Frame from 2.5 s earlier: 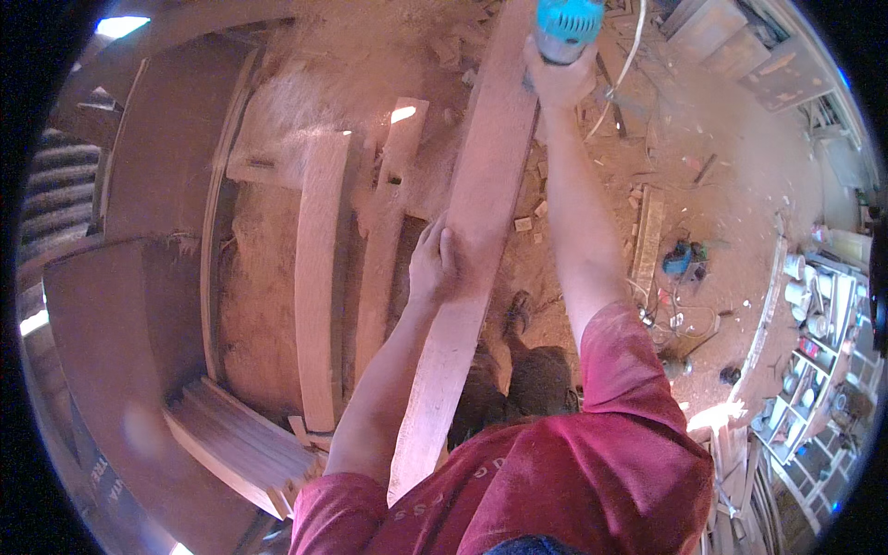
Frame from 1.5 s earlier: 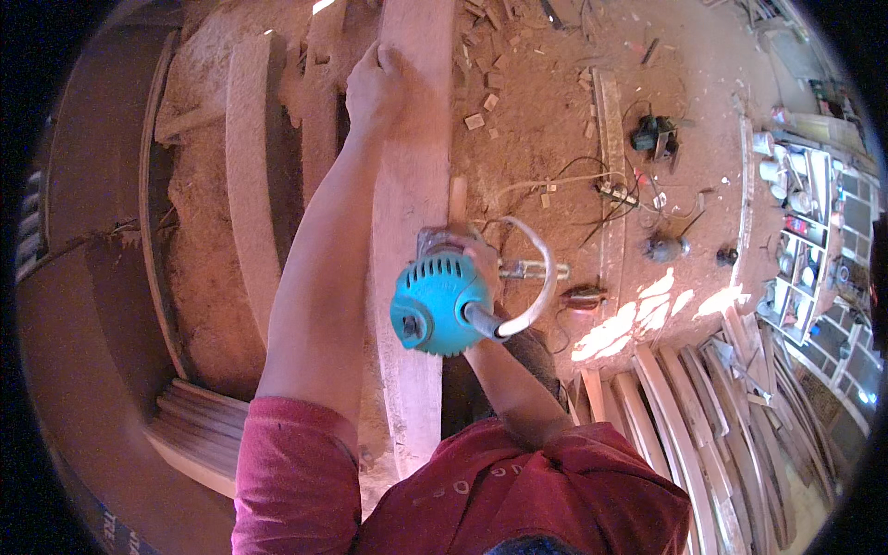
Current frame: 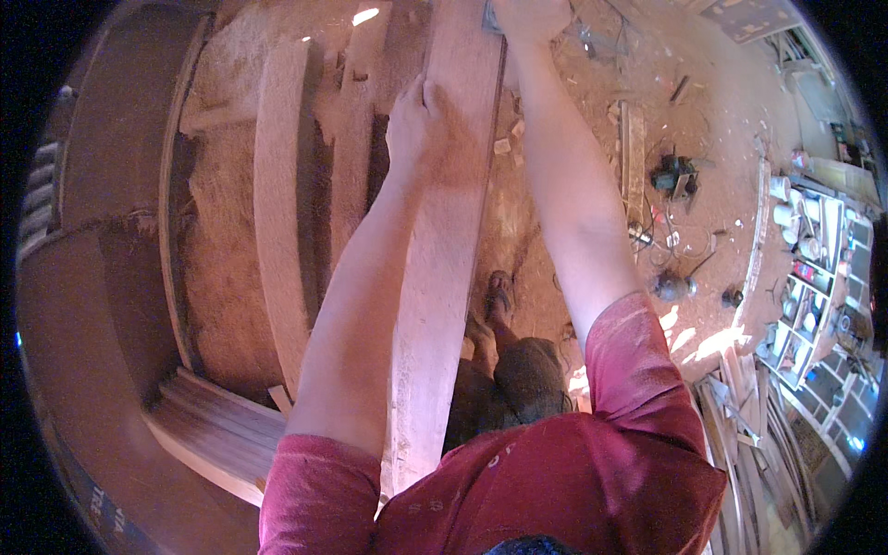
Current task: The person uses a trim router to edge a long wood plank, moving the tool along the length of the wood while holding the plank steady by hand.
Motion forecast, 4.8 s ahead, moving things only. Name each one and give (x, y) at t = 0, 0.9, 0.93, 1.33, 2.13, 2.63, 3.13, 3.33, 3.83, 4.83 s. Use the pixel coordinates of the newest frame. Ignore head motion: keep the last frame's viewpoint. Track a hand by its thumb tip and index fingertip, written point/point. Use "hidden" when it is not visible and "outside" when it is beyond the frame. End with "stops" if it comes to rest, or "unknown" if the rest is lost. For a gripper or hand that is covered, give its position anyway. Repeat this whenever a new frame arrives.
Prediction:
turquoise trim router: (502, 11) (466, 324) (468, 317) (477, 249) (475, 68) outside outside outside outside outside
long curved wood plank: (444, 243) (427, 253) (430, 251) (428, 299) (431, 232) (440, 234) (443, 198) (447, 180) (455, 148) (433, 261)
left hand: (428, 84)/(423, 80) (427, 81)/(419, 74) (428, 82)/(420, 73) (425, 83)/(415, 73) (421, 110)/(415, 112) (409, 100)/(401, 97) (409, 104)/(402, 100) (408, 112)/(402, 108) (416, 123)/(409, 121) (424, 126)/(402, 113)
right hand: outside (463, 292)/(487, 273) (466, 286)/(487, 264) (468, 228)/(495, 200) (460, 75)/(513, 48) (448, 3)/outside outside outside outside outside

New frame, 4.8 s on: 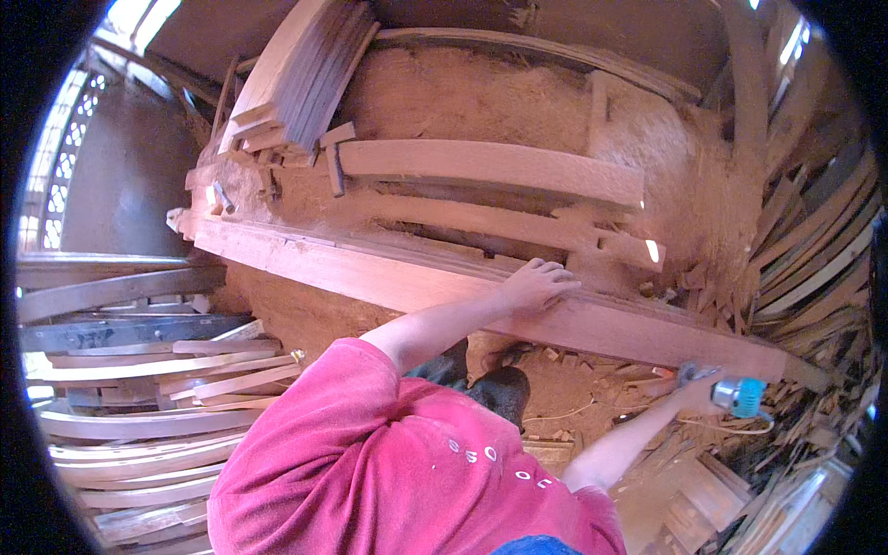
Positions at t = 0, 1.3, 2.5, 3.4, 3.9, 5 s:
turquoise trim router: (728, 394) (392, 460) (271, 285) (319, 294) (383, 314) (280, 273)
long curved wood plank: (465, 294) (312, 252) (346, 264) (355, 271) (378, 272) (352, 264)
left hand: (564, 301)/(576, 286) (295, 234)/(301, 226) (301, 236)/(313, 240) (291, 232)/(308, 236) stops
right hand: (725, 365)/(729, 392) (390, 435)/(402, 461) (273, 257)/(278, 296) (321, 268)/(322, 302) (381, 283)/(387, 327) (276, 251)/(284, 279)

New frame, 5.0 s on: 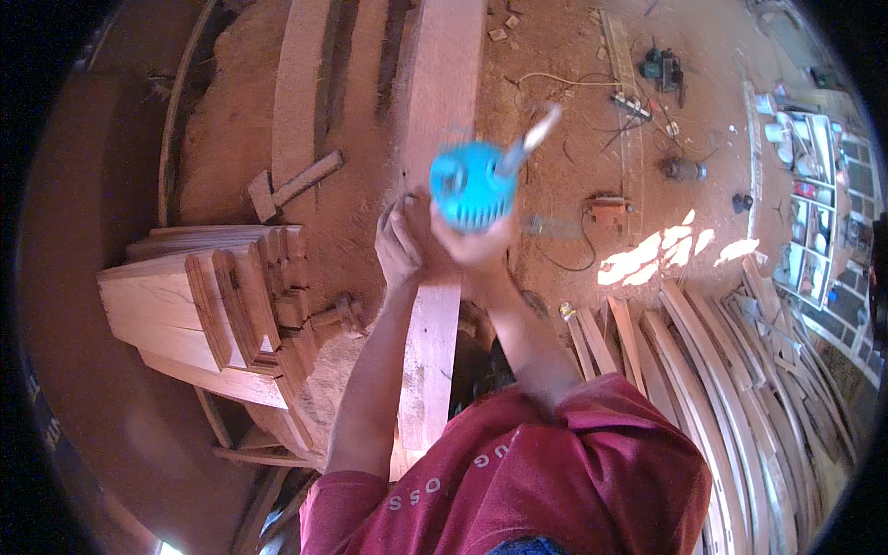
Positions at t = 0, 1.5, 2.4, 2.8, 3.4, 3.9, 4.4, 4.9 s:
turquoise trim router: (473, 189) (486, 42) outside (481, 1) (463, 308) (453, 379) (472, 268) (473, 244)
long curved wood plank: (443, 97) (439, 94) (452, 55) (447, 104) (421, 271) (434, 248) (426, 234) (430, 280)
left hand: (396, 215)/(402, 202) (398, 220)/(404, 206) (405, 225)/(404, 210) (403, 224)/(407, 213) (382, 332)/(386, 310) (393, 359)/(399, 343) stops
right hand: (435, 209)/(483, 177) (451, 56)/(500, 33) outside outside (424, 329)/(473, 305) (423, 372)/(466, 360) (432, 278)/(485, 259) (440, 229)/(501, 199)

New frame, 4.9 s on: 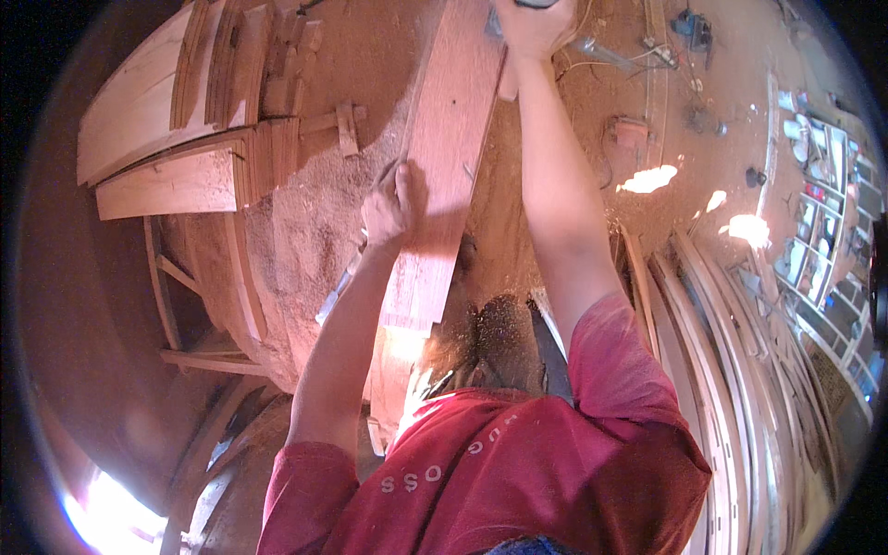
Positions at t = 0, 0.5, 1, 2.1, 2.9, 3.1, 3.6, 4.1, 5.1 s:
turquoise trim router: (524, 7) (439, 328) (448, 202) (426, 299) (457, 241) (442, 290) (432, 351) (460, 247) (527, 29)
long curved wood plank: (459, 69) (448, 115) (445, 98) (440, 131) (444, 138) (440, 144) (444, 146) (451, 112) (449, 82)
right hand: outside (426, 311)/(459, 279) (422, 213)/(474, 182) (416, 291)/(457, 269) (428, 237)/(465, 215) (426, 283)/(457, 262) (425, 319)/(454, 312) (443, 227)/(471, 206) (473, 27)/(548, 13)

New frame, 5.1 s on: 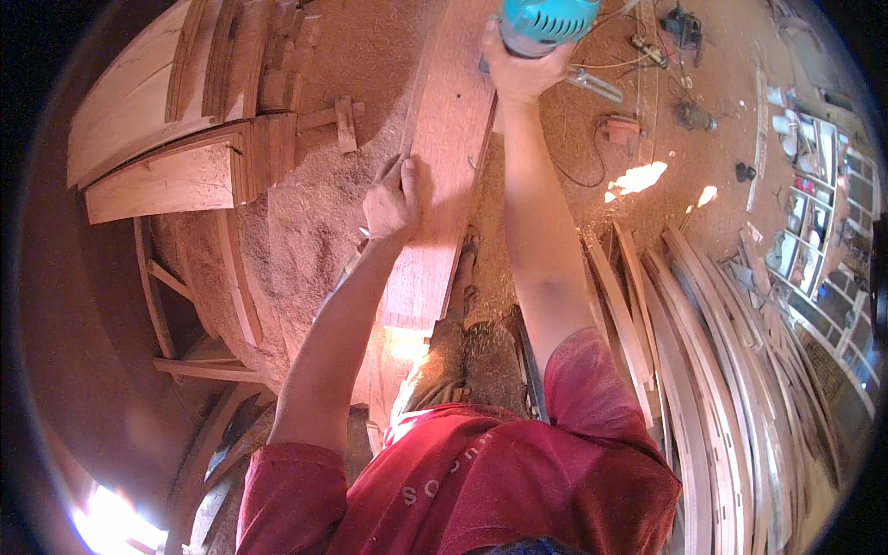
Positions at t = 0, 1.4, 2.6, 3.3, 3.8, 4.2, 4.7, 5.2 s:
turquoise trim router: (541, 25) (452, 342) (549, 35) outside outside outside hidden outside
long curved wood plank: (457, 76) (448, 187) (456, 85) (477, 24) outside outside outside outside
left hand: (409, 163)/(408, 156) (416, 149)/(408, 143) (411, 162)/(408, 157) (414, 177)/(411, 155) (413, 184)/(410, 167) (413, 184)/(408, 166) (415, 199)/(408, 181) outside
right hand: (487, 21)/(562, 10) (440, 313)/(462, 296) (485, 42)/(559, 29) outside outside outside unknown

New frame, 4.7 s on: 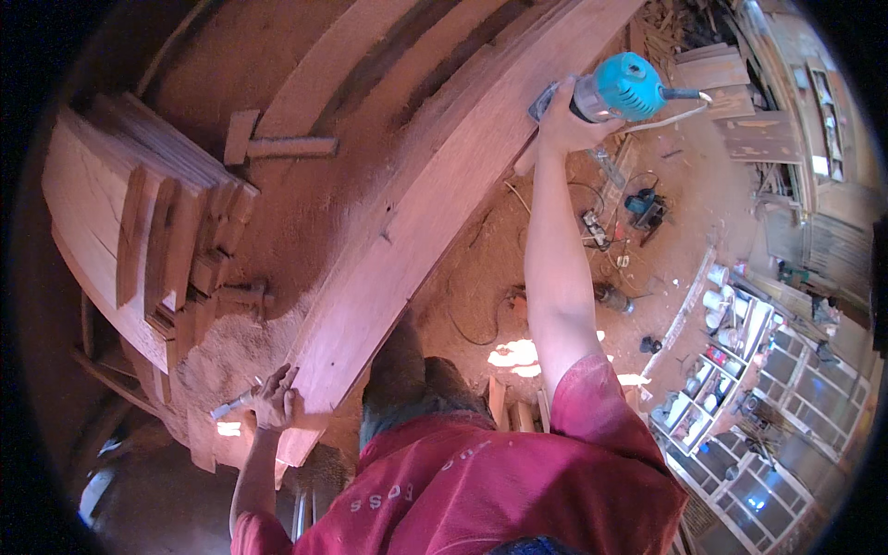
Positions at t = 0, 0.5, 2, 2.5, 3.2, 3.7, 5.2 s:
turquoise trim router: (613, 92) (590, 91) outside outside outside outside (694, 150)
long curved wood plank: (465, 160) (514, 106) (543, 48) (628, 1) outside outside (579, 18)
left hand: (294, 391)/(294, 369) (466, 33)/(470, 39) (506, 48)/(490, 48) outside outside outside (573, 50)/(547, 16)
right hand: (560, 75)/(621, 96) (543, 73)/(601, 83) outside outside outside outside (697, 118)/(693, 125)

